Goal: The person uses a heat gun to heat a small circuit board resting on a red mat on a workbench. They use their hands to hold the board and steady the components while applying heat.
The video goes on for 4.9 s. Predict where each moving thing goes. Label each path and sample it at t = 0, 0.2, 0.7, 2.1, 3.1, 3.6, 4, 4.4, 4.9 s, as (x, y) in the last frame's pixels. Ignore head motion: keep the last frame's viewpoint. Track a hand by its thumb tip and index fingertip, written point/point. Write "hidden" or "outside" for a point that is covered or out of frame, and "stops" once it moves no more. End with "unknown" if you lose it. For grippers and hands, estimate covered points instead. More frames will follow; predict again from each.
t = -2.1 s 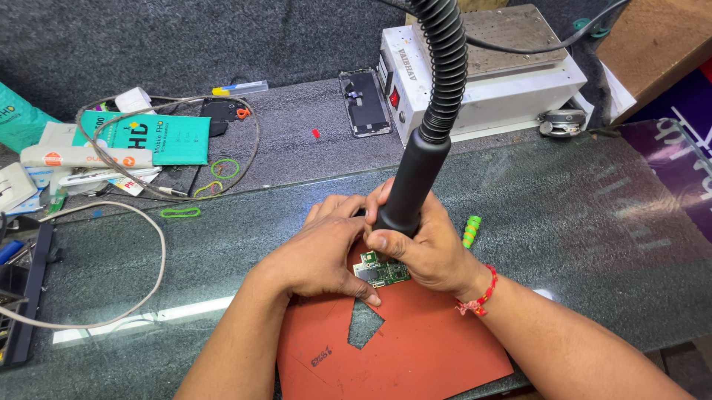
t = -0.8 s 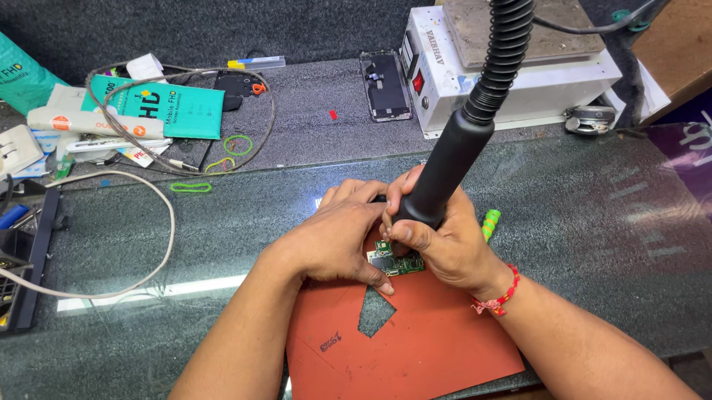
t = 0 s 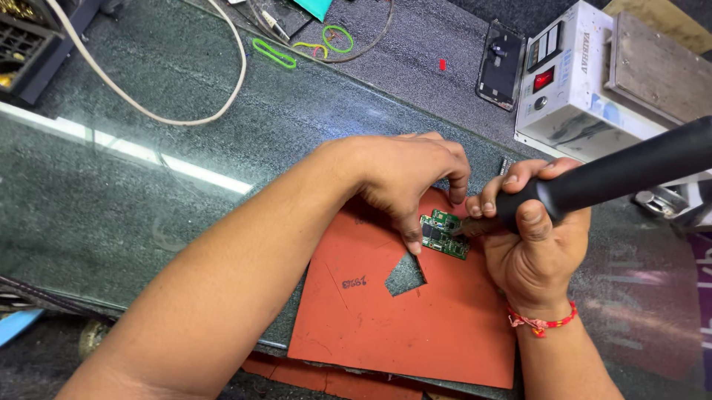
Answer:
small green circuit board: (444, 234) (446, 234) (457, 242) (458, 239) (458, 236) (454, 234) (448, 237) stops
left hand: (405, 252)/(450, 204) (408, 249)/(457, 198) (420, 253)/(447, 220) (422, 262)/(468, 212) (422, 258)/(468, 209) (418, 240)/(472, 200) (449, 178)/(461, 182) (451, 174)/(453, 171) (456, 171)/(460, 169)
right hand: (527, 209)/(539, 187) (524, 212)/(534, 182) (528, 212)/(541, 181) (536, 210)/(549, 181) (532, 208)/(547, 182) (522, 215)/(532, 184) (522, 226)/(535, 189) (518, 226)/(532, 192) (523, 215)/(534, 187)

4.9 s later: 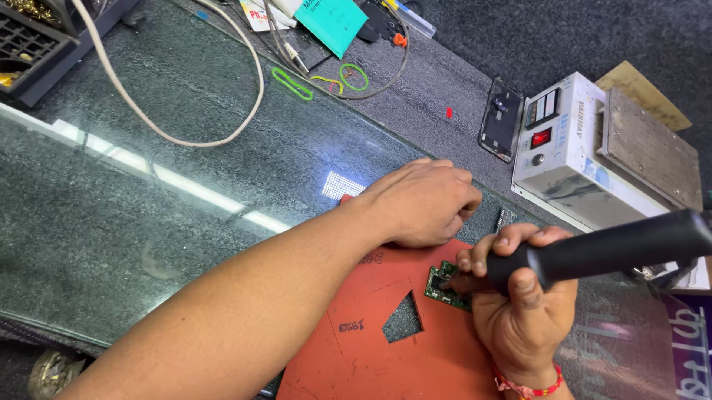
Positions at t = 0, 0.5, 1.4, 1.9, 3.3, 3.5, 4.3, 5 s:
black heat gun with ribbed hose: (590, 254) (591, 261) (574, 258) (579, 263) (577, 242) (572, 251) (566, 245) (568, 242)
right hand: (523, 274)/(532, 247) (525, 281)/(537, 253) (513, 285)/(522, 257) (517, 283)/(528, 255) (514, 264)/(527, 239) (507, 278)/(518, 246) (504, 276)/(513, 245) (508, 271)/(516, 247)

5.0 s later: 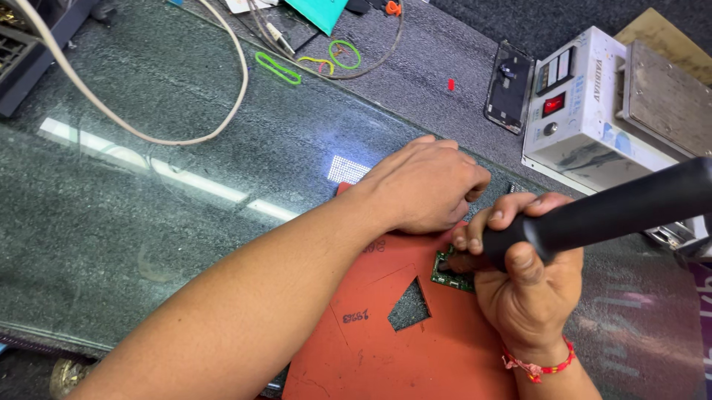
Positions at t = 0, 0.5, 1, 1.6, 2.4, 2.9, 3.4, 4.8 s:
black heat gun with ribbed hose: (592, 218) (595, 228) (590, 221) (576, 203) (468, 168) (478, 172) (484, 185) (485, 192)
left hand: (458, 209)/(463, 201) (458, 205)/(464, 200) (457, 208)/(463, 201) (556, 263)/(565, 220) (505, 187)/(476, 190) (516, 197)/(484, 199) (518, 210)/(491, 213) (523, 222)/(494, 220)
right hand: (524, 254)/(533, 226) (525, 263)/(536, 226) (527, 252)/(538, 224) (484, 262)/(498, 207) (462, 319)/(466, 263) stops

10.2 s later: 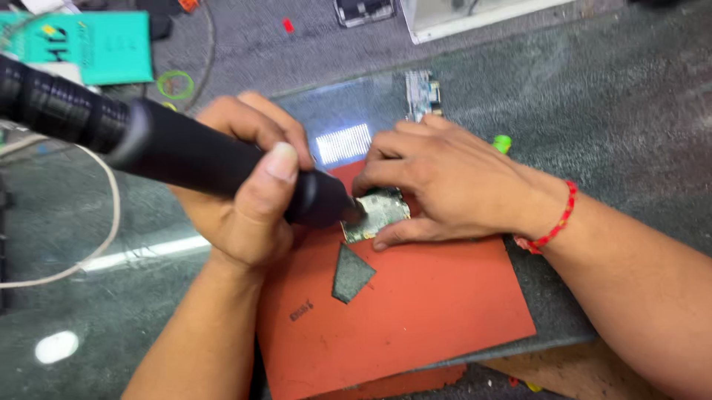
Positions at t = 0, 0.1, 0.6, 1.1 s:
black heat gun with ribbed hose: (222, 166) (222, 165) (198, 163) (205, 169)

